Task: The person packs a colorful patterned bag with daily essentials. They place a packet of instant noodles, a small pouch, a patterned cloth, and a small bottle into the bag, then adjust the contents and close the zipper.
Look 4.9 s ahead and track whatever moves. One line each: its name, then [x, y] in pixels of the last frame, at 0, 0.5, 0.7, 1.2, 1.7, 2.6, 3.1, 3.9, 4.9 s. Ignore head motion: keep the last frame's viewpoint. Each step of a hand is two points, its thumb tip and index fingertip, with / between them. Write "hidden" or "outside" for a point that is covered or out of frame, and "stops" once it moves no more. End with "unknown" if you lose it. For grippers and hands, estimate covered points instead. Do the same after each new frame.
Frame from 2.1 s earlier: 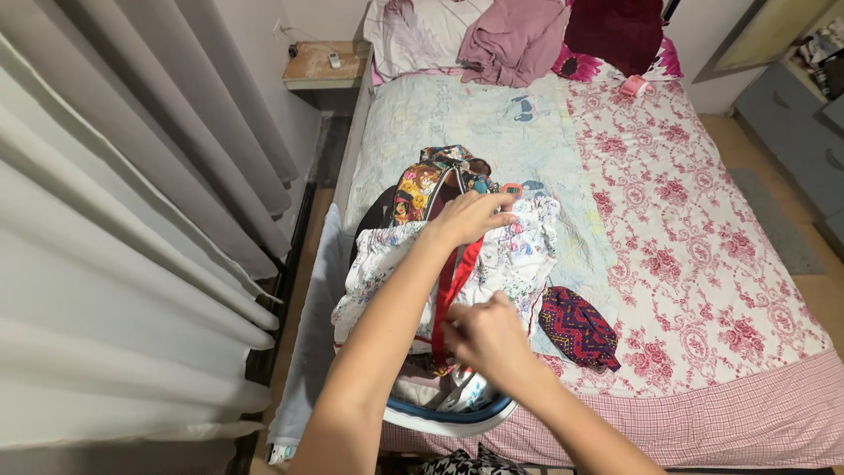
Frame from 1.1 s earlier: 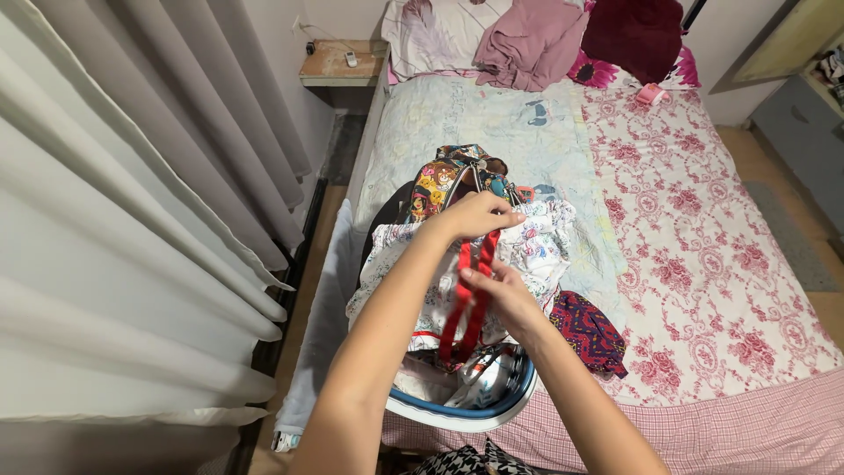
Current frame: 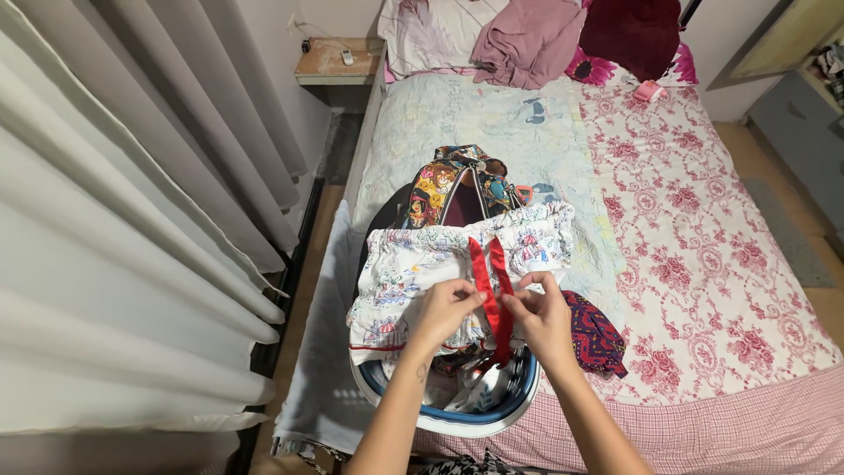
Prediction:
left hand: [485, 294]/[477, 300] [483, 284]/[486, 288] [481, 285]/[479, 282] [467, 268]/[474, 268] [480, 282]/[478, 280] [457, 268]/[456, 258] [452, 302]/[440, 298] [486, 264]/[491, 249] [487, 281]/[483, 277]
right hand: [510, 299]/[523, 287] [495, 302]/[484, 304] [485, 314]/[481, 310] [489, 321]/[493, 327] [491, 266]/[494, 251] [596, 258]/[609, 241] [518, 271]/[524, 269] [509, 260]/[500, 240] [500, 258]/[496, 261]

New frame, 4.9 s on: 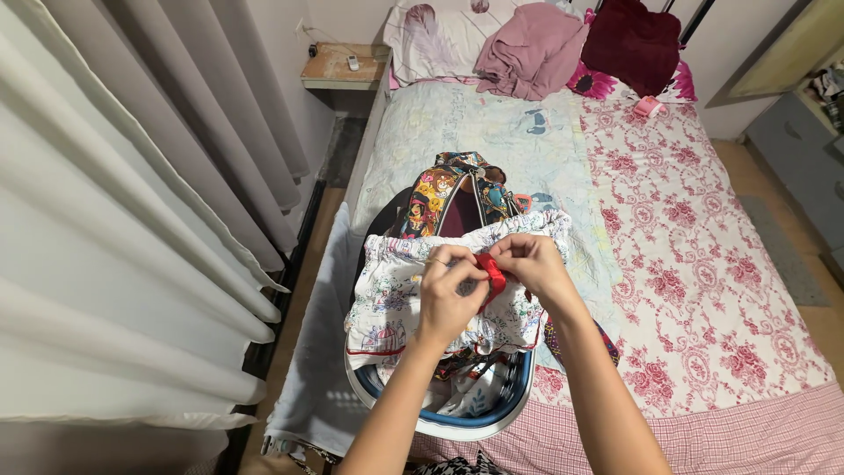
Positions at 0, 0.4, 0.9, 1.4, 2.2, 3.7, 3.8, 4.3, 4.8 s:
white printed shorts with red ribbon: [459, 288] [459, 289] [455, 286] [457, 285] [461, 286] [461, 291] [461, 291] [473, 288] [528, 246]
left hand: [483, 277]/[478, 274] [474, 267]/[470, 261] [464, 253]/[458, 253] [438, 259]/[432, 263] [484, 259]/[486, 247] [432, 259]/[409, 231] [408, 243]/[376, 218] [374, 271]/[358, 266] [413, 189]/[404, 195]
right hand: [495, 258]/[492, 260] [500, 290]/[494, 274] [484, 267]/[505, 243] [504, 265]/[508, 263] [502, 257]/[504, 249] [552, 245]/[554, 228] [562, 226]/[572, 209] [605, 249]/[602, 230] [635, 191]/[646, 186]

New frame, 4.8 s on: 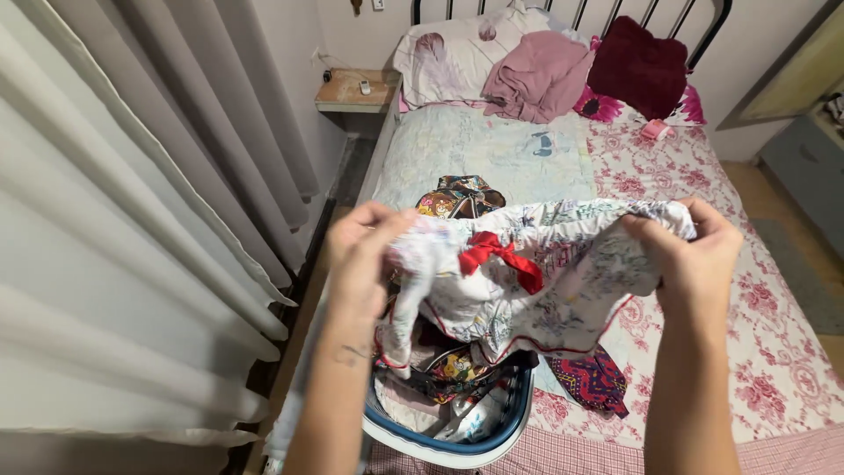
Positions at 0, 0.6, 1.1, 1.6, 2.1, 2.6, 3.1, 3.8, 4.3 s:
white printed shorts with red ribbon: [521, 277] [555, 312] [488, 395] [545, 267] [483, 298] [510, 317] [508, 321] [484, 346] [531, 329]
left hand: [407, 218]/[398, 223] [519, 309]/[512, 240] [526, 362]/[519, 304] [441, 253]/[451, 238] [391, 274]/[390, 248] [475, 297]/[501, 294] [464, 317]/[469, 335] [425, 307]/[455, 305] [408, 308]/[419, 303]
right hand: [634, 223]/[645, 218] [610, 294]/[607, 241] [508, 401]/[501, 310] [597, 268]/[610, 240] [498, 376]/[495, 336] [504, 389]/[508, 357] [505, 392]/[514, 355] [489, 320]/[481, 317] [549, 308]/[550, 306]

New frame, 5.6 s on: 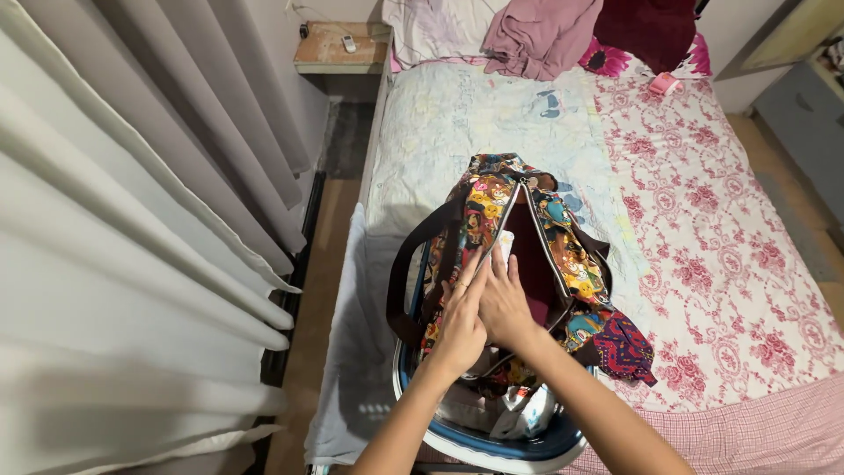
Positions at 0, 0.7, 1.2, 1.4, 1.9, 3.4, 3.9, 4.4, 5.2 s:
white printed shorts with red ribbon: [504, 248] [483, 273] [468, 291] [468, 291] [468, 291] [468, 291] [507, 312] hidden hidden
colorful cartoon-print bag: [512, 264] [513, 256] [511, 266] [505, 268] [509, 265] [507, 284] [530, 316] [503, 309] [497, 310]
left hand: [473, 313]/[486, 254] [479, 305]/[496, 248] [513, 307]/[535, 269] [543, 321]/[535, 269] [536, 305]/[539, 263] [480, 288]/[460, 286] [512, 256]/[499, 279] [530, 294]/[519, 307] [399, 297]/[381, 303]
right hand: [463, 305]/[466, 260] [457, 301]/[451, 259] [551, 295]/[573, 260] [573, 276]/[591, 238] [599, 264]/[594, 249] [557, 279]/[600, 302] [594, 230]/[606, 246] [553, 278]/[556, 296] [620, 318]/[603, 331]

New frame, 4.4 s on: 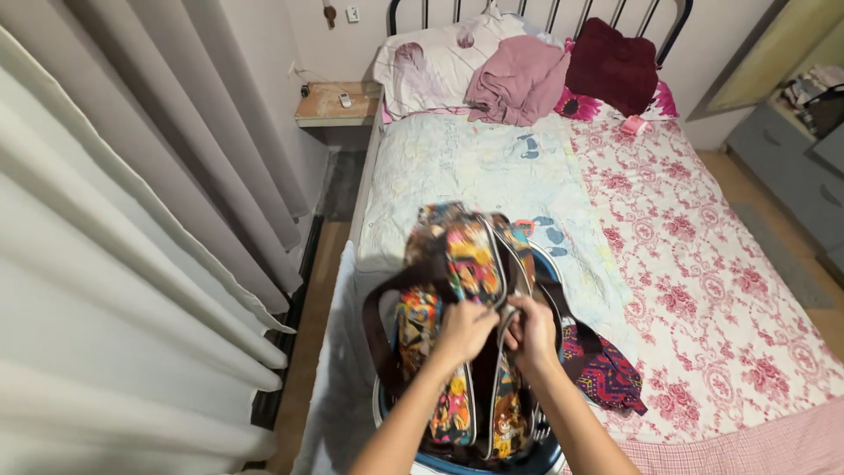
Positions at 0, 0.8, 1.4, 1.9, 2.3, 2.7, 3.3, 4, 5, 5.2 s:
colorful cartoon-print bag: [475, 330] [474, 334] [468, 365] [457, 379] [508, 332] [517, 349] [435, 458] [476, 448] [493, 457] [494, 454]
left hand: [496, 313]/[489, 326] [380, 324]/[363, 331] [406, 269]/[415, 268] [402, 298]/[401, 301] [427, 335]/[466, 332] [487, 419]/[486, 380] [371, 462]/[368, 393] outside/[351, 463] outside [395, 442]/[384, 402]
right hand: [518, 297]/[521, 314] [588, 337]/[575, 351] [645, 283]/[619, 291] [503, 236]/[538, 257] [700, 12]/[756, 92] [641, 53]/[616, 104] [447, 293]/[477, 281] [567, 266]/[567, 251] outside [617, 465]/[606, 420]

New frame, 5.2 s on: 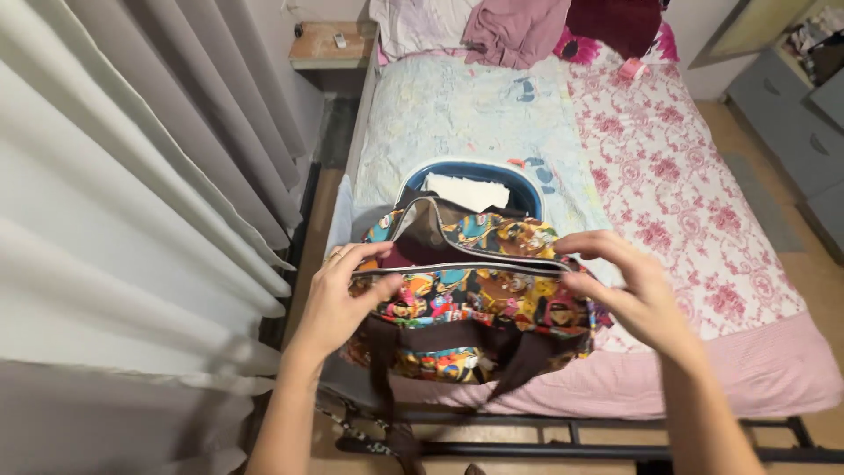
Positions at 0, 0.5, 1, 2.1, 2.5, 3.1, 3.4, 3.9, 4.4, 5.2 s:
white printed shorts with red ribbon: hidden [440, 276] [439, 296] hidden hidden [528, 283] [446, 299] hidden hidden [492, 266]
colorful cartoon-print bag: [472, 290] [478, 300] [468, 302] [474, 267] [473, 275] [478, 280] [416, 261] [449, 277] [483, 291] [479, 274]
blue laundry basket with white handles: [471, 198] [471, 198] [471, 198] [476, 207] [477, 206] [476, 201] [477, 195] [464, 165] stops
left hand: [395, 283]/[386, 257] [394, 256]/[384, 261] [382, 242]/[403, 215] [455, 268]/[443, 257] [449, 254]/[438, 249] [465, 267]/[452, 265] [409, 286]/[394, 280] [423, 198]/[410, 202] [468, 228]/[458, 226] [440, 257]/[427, 217]
right hand: [566, 292]/[562, 266] [576, 262]/[589, 280] [535, 288]/[527, 224] [527, 201]/[539, 187] [549, 201]/[555, 190] [557, 229]/[560, 221] [554, 266]/[542, 246] [597, 276]/[597, 250] [606, 314]/[601, 302] [547, 207]/[555, 204]

